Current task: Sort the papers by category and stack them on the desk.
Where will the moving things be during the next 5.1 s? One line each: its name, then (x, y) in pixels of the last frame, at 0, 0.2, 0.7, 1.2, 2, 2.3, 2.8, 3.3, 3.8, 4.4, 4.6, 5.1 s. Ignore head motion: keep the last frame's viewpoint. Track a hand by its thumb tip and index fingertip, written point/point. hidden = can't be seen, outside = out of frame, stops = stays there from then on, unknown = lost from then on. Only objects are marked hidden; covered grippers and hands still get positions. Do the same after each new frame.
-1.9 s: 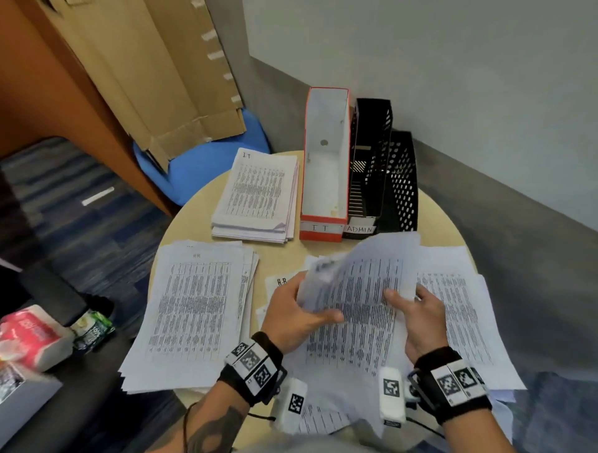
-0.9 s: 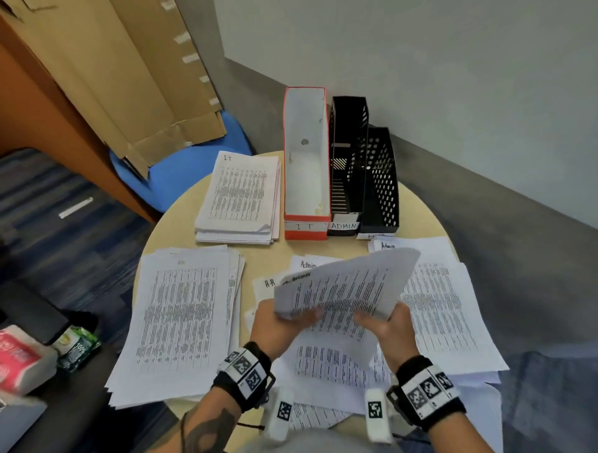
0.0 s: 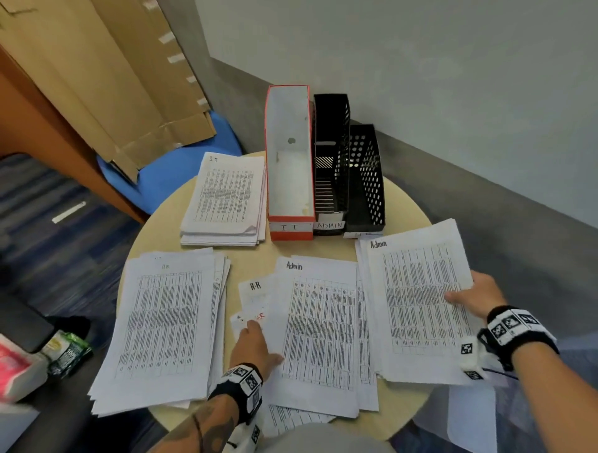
first bunch of Admin printed sheets: (422, 301) (416, 300) (408, 315) stops
second bunch of Admin printed sheets: (318, 334) (318, 334) (318, 334) (313, 342) (369, 364) (336, 323) (354, 324) (328, 347) (351, 329) (357, 336) (356, 340) (361, 341)
left hand: (282, 355)/(259, 331) (275, 354)/(260, 347) (284, 350)/(264, 339) (269, 345)/(268, 351) (314, 376)/(309, 370) (296, 335)/(281, 341) (271, 341)/(262, 333) (310, 338)/(308, 328) (291, 304)/(268, 303) (271, 341)/(245, 313) (268, 342)/(250, 324) (264, 320)/(257, 331)
right hand: (446, 298)/(447, 284) (439, 297)/(445, 280) (346, 333)/(355, 311) (327, 356)/(325, 343) (368, 330)/(364, 322) (368, 312)/(375, 312) (380, 333)/(378, 321) (357, 339)/(355, 331) (375, 324)/(381, 315) (382, 341)/(388, 329) (378, 341)/(385, 330) (380, 335)/(389, 326)

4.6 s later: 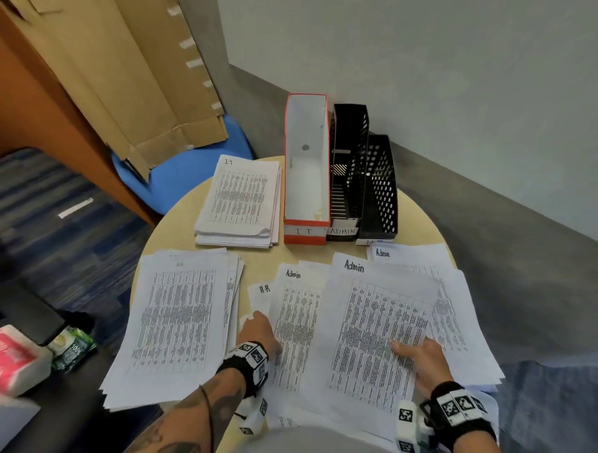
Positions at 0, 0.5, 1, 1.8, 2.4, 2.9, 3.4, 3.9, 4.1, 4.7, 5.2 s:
second bunch of Admin printed sheets: (376, 343) (377, 342) (372, 341) (385, 343) (386, 344) (392, 343) (397, 346) (388, 328) (385, 327) (373, 333) (387, 359)
left hand: (280, 344)/(262, 325) (278, 321)/(272, 332) (322, 316)/(317, 328) (306, 346)/(310, 322) (309, 319)/(276, 311) (301, 343)/(288, 344) (270, 316)/(264, 323) (326, 319)/(320, 308) (325, 321)/(310, 308) (323, 311)/(326, 311) (329, 322)/(325, 331)
right hand: (392, 347)/(398, 336) (393, 341)/(402, 333) (400, 327)/(417, 313) (422, 341)/(421, 338) (420, 344)/(429, 331) (420, 346)/(423, 330) (430, 353)/(444, 328) (439, 332)/(439, 321) (436, 334)/(431, 308) (423, 318)/(412, 297) (443, 342)/(426, 320)

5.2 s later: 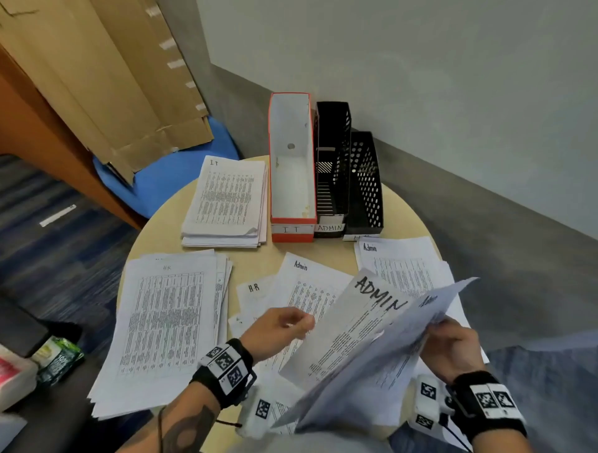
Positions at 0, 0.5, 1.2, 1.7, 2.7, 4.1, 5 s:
second bunch of Admin printed sheets: (376, 350) (376, 335) (327, 277) (333, 276) (397, 285) (418, 302) hidden
single Admin printed sheet: (306, 297) (306, 297) (306, 297) (306, 297) (306, 297) (335, 331) (423, 304)
left hand: (317, 317)/(314, 326) (306, 289)/(309, 283) (309, 281)/(296, 270) (315, 281)/(298, 264) (289, 333)/(259, 307) (301, 372)/(300, 369) (274, 354)/(254, 313)
right hand: (427, 330)/(411, 311) (424, 319)/(421, 303) (352, 272)/(357, 261) (359, 283)/(366, 266) (419, 279)/(420, 269) (349, 319)/(360, 302) (445, 302)/(444, 291)

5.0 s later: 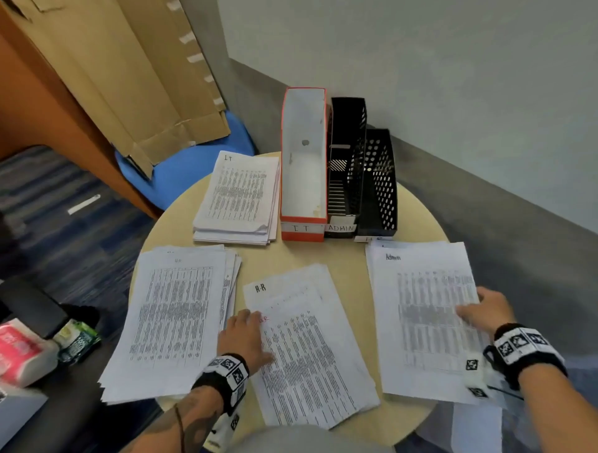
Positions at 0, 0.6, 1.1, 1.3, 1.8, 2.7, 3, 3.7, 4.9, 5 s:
single Admin printed sheet: (430, 318) (417, 297) stops
bunch of HR printed sheets: (306, 347) (306, 347) (326, 371) (356, 370) (371, 371) (371, 357) (354, 360) (332, 363) (341, 352) (341, 363)
left hand: (277, 353)/(259, 311) (257, 330)/(257, 319) (284, 329)/(273, 338) (273, 318)/(265, 321) (266, 327)/(262, 325) (266, 328)/(254, 275) (255, 290)/(253, 281) (283, 307)/(284, 316) (263, 290)/(265, 300) (270, 320)/(261, 303)
right hand: (459, 311)/(458, 300) (421, 300)/(428, 276) (346, 353)/(346, 335) (380, 346)/(383, 345) (390, 349)/(393, 344) (398, 341)/(405, 319) (380, 334)/(382, 320) (361, 330)/(360, 319) (363, 329)/(376, 303) (370, 343)/(378, 307)

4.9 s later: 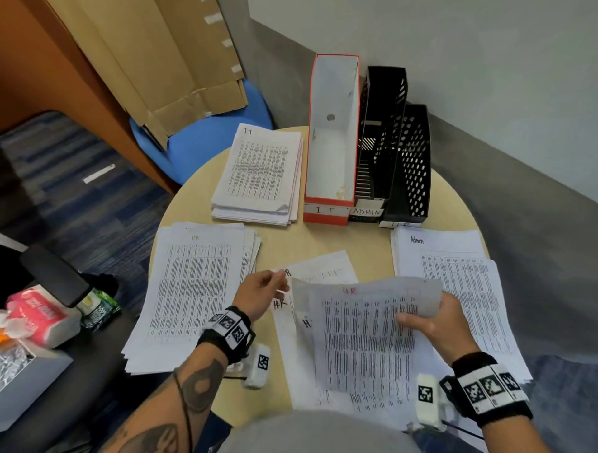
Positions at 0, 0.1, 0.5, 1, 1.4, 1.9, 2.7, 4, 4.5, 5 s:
bunch of HR printed sheets: (364, 341) (365, 352) (367, 357) (359, 340) (367, 340) (371, 359) (354, 345) (353, 344) (353, 344) (358, 343)
left hand: (286, 274)/(287, 284) (290, 303)/(281, 286) (284, 301)/(282, 307) (297, 307)/(285, 309) (305, 317)/(299, 297) (284, 298)/(279, 286) (286, 289)/(304, 301) (295, 304)/(289, 309) (304, 298)/(303, 295) (303, 299)/(313, 301)
right hand: (392, 322)/(405, 294) (400, 337)/(408, 299) (401, 345)/(401, 330) (389, 313)/(397, 311) (399, 312)/(409, 301) (422, 333)/(420, 319) (389, 312)/(397, 299) (392, 315)/(398, 299) (401, 322)/(398, 298) (408, 323)/(406, 297)

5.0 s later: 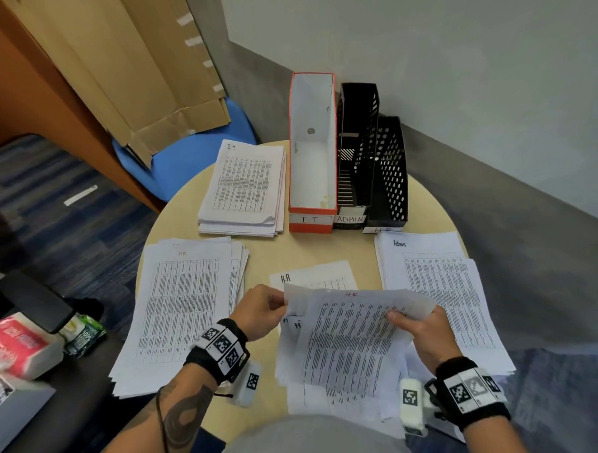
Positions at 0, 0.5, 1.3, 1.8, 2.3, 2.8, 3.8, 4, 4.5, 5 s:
bunch of HR printed sheets: (348, 346) (345, 344) (346, 341) (344, 344) (334, 331) (335, 278) (331, 297) (338, 294) stops
left hand: (292, 306)/(302, 308) (293, 312)/(285, 312) (306, 294)/(302, 311) (283, 306)/(277, 289) (297, 273)/(299, 295) (249, 289)/(262, 279) (293, 313)/(284, 294) (281, 308)/(273, 278) (270, 294)/(260, 280) (280, 301)/(259, 285)
right hand: (392, 322)/(390, 298) (388, 315)/(391, 299) (390, 304)/(394, 292) (387, 306)/(391, 296) (375, 293)/(377, 279) (399, 271)/(393, 267) (391, 314)/(401, 300) (397, 315)/(405, 297) (391, 308)/(399, 298) (394, 309)/(400, 299)

